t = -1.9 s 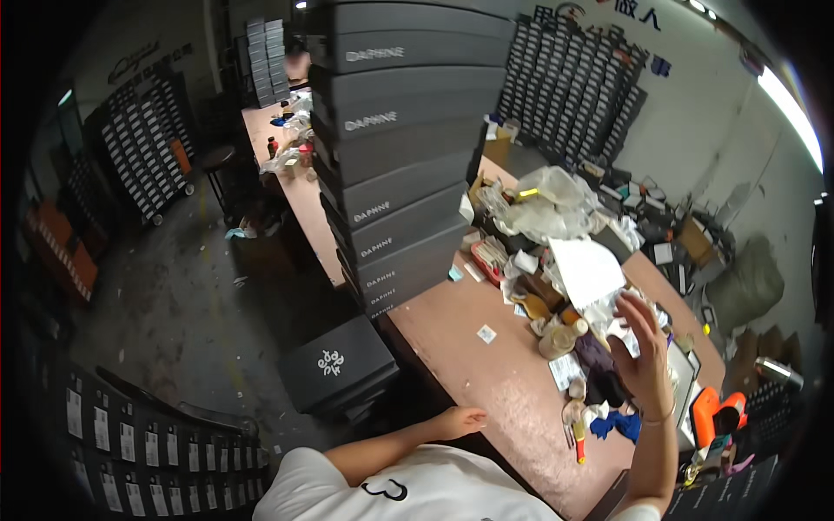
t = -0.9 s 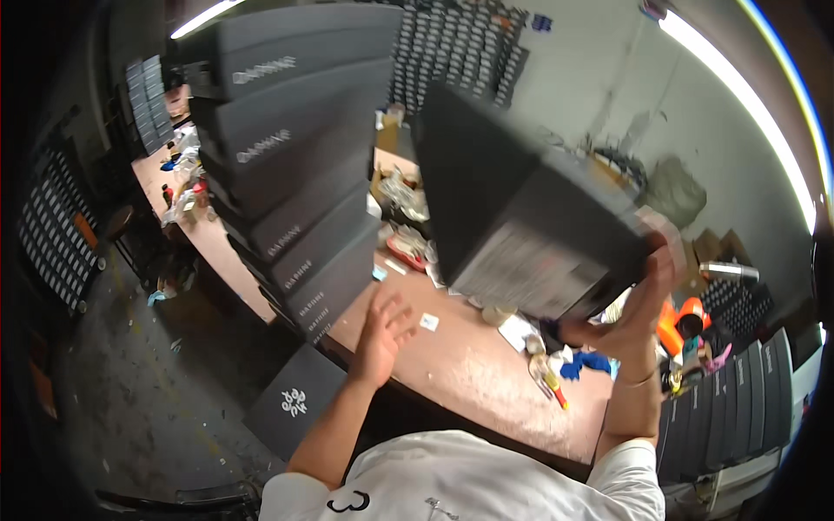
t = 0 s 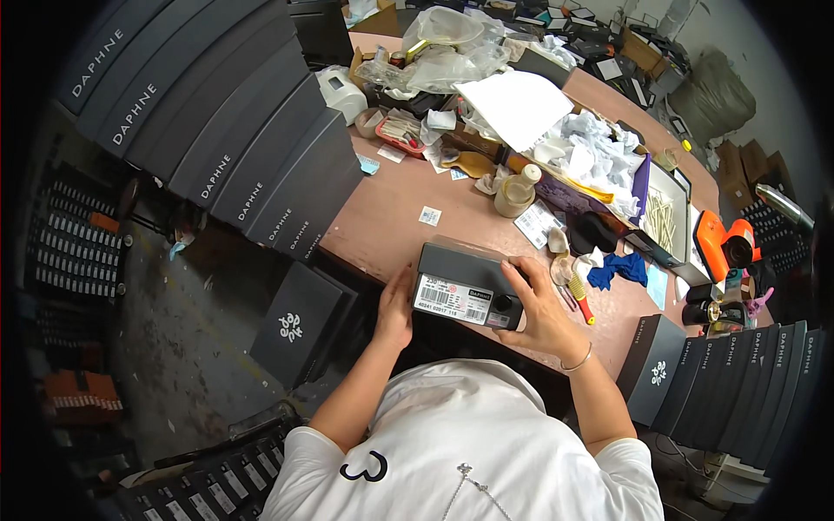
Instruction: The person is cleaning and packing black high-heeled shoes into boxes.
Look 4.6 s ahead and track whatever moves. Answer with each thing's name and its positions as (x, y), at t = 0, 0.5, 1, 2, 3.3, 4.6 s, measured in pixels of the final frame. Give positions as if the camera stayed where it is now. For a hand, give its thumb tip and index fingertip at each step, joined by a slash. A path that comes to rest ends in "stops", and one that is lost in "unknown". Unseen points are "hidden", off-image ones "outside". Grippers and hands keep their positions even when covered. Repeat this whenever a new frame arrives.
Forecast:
dark shoebox base: (469, 292) (461, 305) (383, 374) (256, 396) (458, 251) (458, 251)
dark shoebox lid: (472, 260) (463, 285) (330, 371) (194, 394) (359, 229) (384, 216)
black high-heeled shoe: hidden hidden hidden hidden (440, 268) (488, 232)
black high-heeled shoe: hidden hidden hidden hidden (411, 272) (448, 273)
left hand: (401, 271)/(416, 262) (418, 246)/(454, 255) (315, 325)/(356, 315) (234, 410)/(243, 378) (382, 265)/(368, 228) (449, 272)/(448, 270)
right hand: (502, 330)/(503, 265) (504, 344)/(493, 290) (451, 404)/(388, 400) (285, 421)/(237, 355) (382, 328)/(384, 297) (506, 244)/(504, 223)

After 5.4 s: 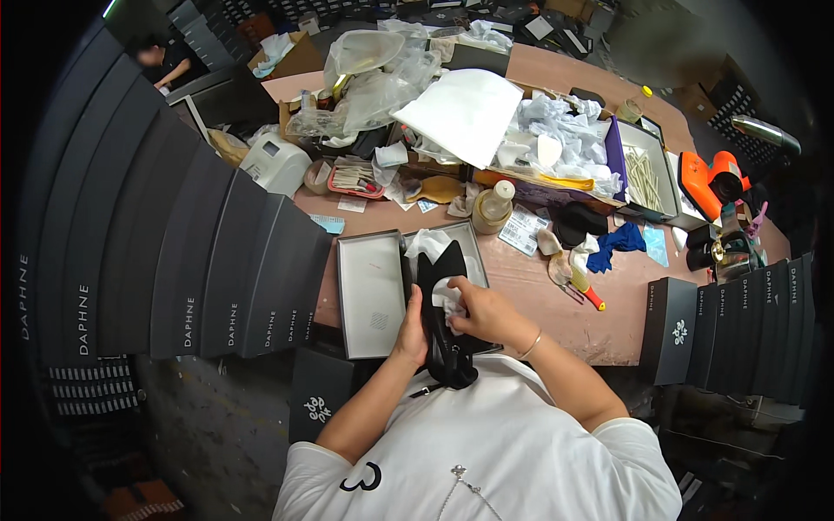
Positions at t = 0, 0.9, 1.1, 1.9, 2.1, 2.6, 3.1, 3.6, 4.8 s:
black high-heeled shoe: (443, 313) (456, 319) (423, 311) (383, 268) stops
black high-heeled shoe: hidden (425, 278) (425, 278) (424, 302) (446, 326) (404, 321) (411, 333) (352, 279) (335, 256)
white tissue paper sheet: (430, 247) (430, 247) (430, 247) (430, 247) (430, 247) (430, 247) (443, 270) (525, 273) (541, 246)
ribbed white wrapping sheet: hidden hidden hidden hidden hidden hidden hidden (444, 285) (469, 294)
crumpled paper wad: hidden hidden hidden (419, 290) (431, 299) (498, 269) (530, 237) hidden hidden
left hand: (413, 285)/(447, 286) (448, 322)/(440, 297) (414, 308)/(414, 288) (401, 289)/(436, 296) (414, 293)/(449, 296) (361, 308)/(403, 309) (368, 333)/(409, 325) (350, 266)/(324, 260) (478, 349)/(494, 332)
right hand: (452, 319)/(451, 284) (455, 299)/(472, 252) (429, 293)/(442, 253) (428, 348)/(427, 325) (442, 306)/(440, 296) (493, 279)/(503, 246) (441, 308)/(433, 276) (554, 281)/(554, 261) (450, 273)/(444, 266)

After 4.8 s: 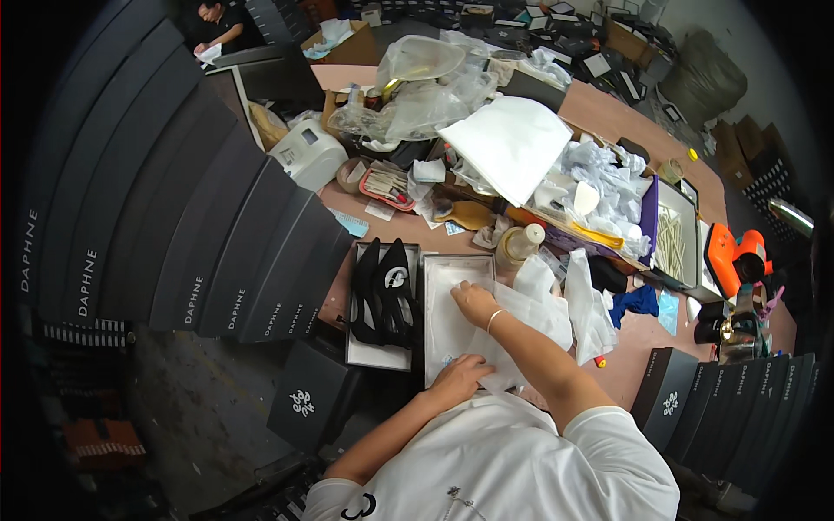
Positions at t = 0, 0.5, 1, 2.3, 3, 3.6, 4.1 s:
dark shoebox base: (456, 319) (456, 319) (456, 319) (456, 319) (510, 341) (463, 319) (461, 310)
ribbed white wrapping sheet: (476, 326) (397, 297) (363, 329) (466, 324) (526, 344) (488, 331) (508, 326)
left hand: (472, 381)/(492, 369) (356, 332)/(363, 328) (304, 353)/(312, 349) (432, 341)/(422, 320) (497, 345)/(502, 328) (469, 355)/(470, 320) (451, 340)/(458, 316)
right hand: (462, 301)/(457, 292) (510, 314)/(509, 292) (462, 321)/(463, 305) (459, 346)/(458, 316) (555, 368)/(566, 371) (471, 358)/(492, 342) (585, 214)/(593, 189)

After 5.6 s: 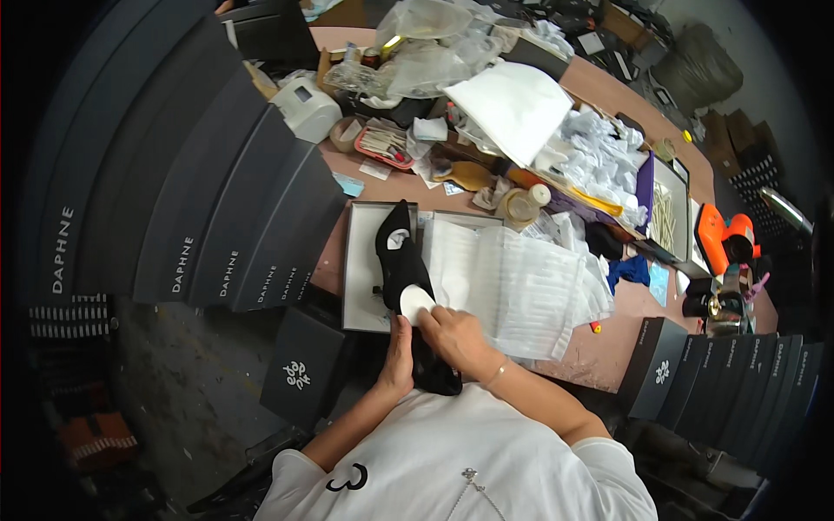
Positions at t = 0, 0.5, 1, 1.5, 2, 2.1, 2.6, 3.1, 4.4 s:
black high-heeled shoe: (420, 319) (398, 319) (447, 306) (498, 300) (513, 291) (508, 291) (499, 291) (511, 305) (531, 319)
ribbed white wrapping sheet: (511, 287) (512, 285) (526, 277) stops
white toe insert: (416, 303) (388, 301) (425, 285) (464, 281) (483, 278) (478, 278) (474, 279) hidden hidden
crumpled paper wad: hidden hidden hidden hidden hidden hidden (559, 149) (492, 283) (516, 290)
left hand: (396, 317)/(418, 308) (377, 317)/(409, 323) (410, 293)/(442, 292) (463, 282)/(483, 287) (478, 290)/(504, 300) (468, 291)/(503, 303) (460, 291)/(495, 297) (474, 302)/(493, 297) (511, 318)/(520, 329)
right hand: (429, 327)/(428, 318) (449, 291)/(448, 280) (444, 302)/(446, 291) (481, 276)/(480, 265) (526, 226)/(517, 186) (553, 150)/(548, 146) (556, 152)/(563, 144) (493, 300)/(496, 278) (554, 315)/(550, 310)

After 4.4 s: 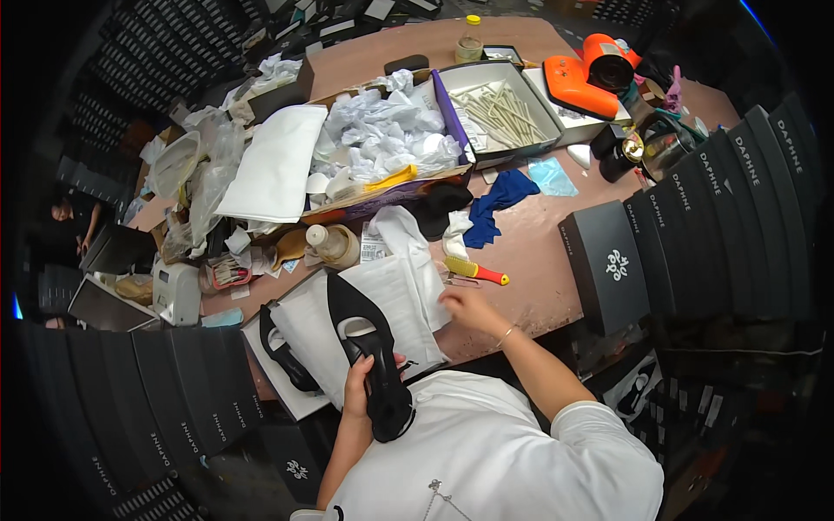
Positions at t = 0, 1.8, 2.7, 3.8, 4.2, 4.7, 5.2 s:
black high-heeled shoe: (369, 352) (365, 363) (380, 359) (363, 367) (349, 362) (377, 356) (368, 364)
yellow brush with red handle: (474, 271) (432, 248) (371, 343) (364, 347) (406, 295) (426, 270) (389, 269)
crumpled paper wad: (357, 327) (374, 348) hidden hidden hidden hidden hidden
left hand: (366, 354)/(391, 353) (362, 378)/(338, 328) (354, 375)/(378, 351) (344, 405)/(334, 365) (335, 407)/(316, 367) (359, 418)/(348, 348) (362, 368)/(387, 355)
right hand: (444, 302)/(441, 298) (423, 292)/(419, 267) (411, 339)/(395, 312) (400, 352)/(390, 325) (427, 319)/(422, 293) (404, 298)/(401, 285) (400, 290)/(402, 273)

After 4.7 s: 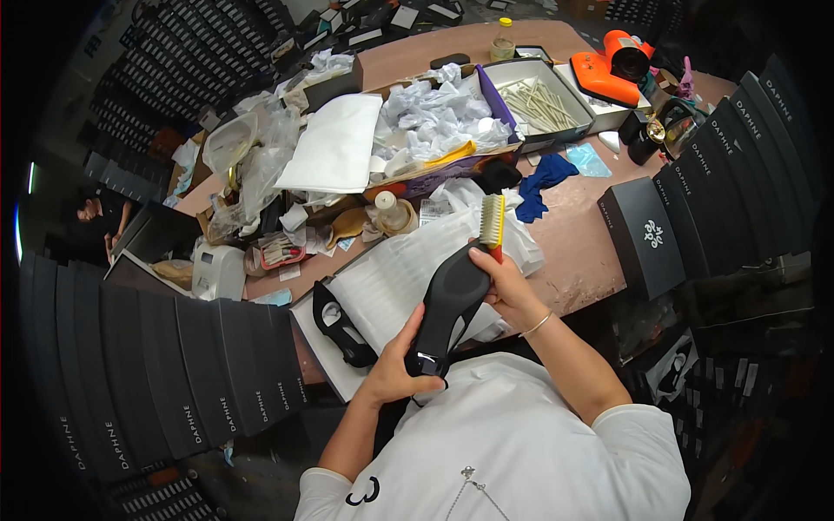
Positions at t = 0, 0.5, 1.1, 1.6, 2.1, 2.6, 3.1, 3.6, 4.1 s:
black high-heeled shoe: (448, 310) (441, 316) (381, 301) (428, 317) (433, 331) (417, 311) (419, 304) (432, 283) (431, 289)
yellow brush with red handle: (493, 227) (458, 227) (424, 342) (451, 237) (510, 233) (572, 237) stops
black sponge block: (495, 178) (495, 178) (495, 178) (495, 178) (495, 178) (495, 178) (470, 225) (486, 246) (532, 207)
left hand: (432, 372)/(418, 305) (438, 316)/(458, 309) (367, 300)/(397, 299) (392, 307)/(441, 310) (428, 369)/(440, 346) (392, 323)/(436, 319) (398, 311)/(441, 313) (414, 288)/(449, 294) (417, 295)/(448, 299)
right hand: (475, 251)/(466, 246) (471, 244)/(468, 233) (469, 347)/(457, 312) (460, 325)/(442, 299) (518, 253)/(515, 234) (505, 195)/(509, 172) (488, 232)/(478, 214) (496, 255)/(489, 242) (534, 206)/(521, 205)

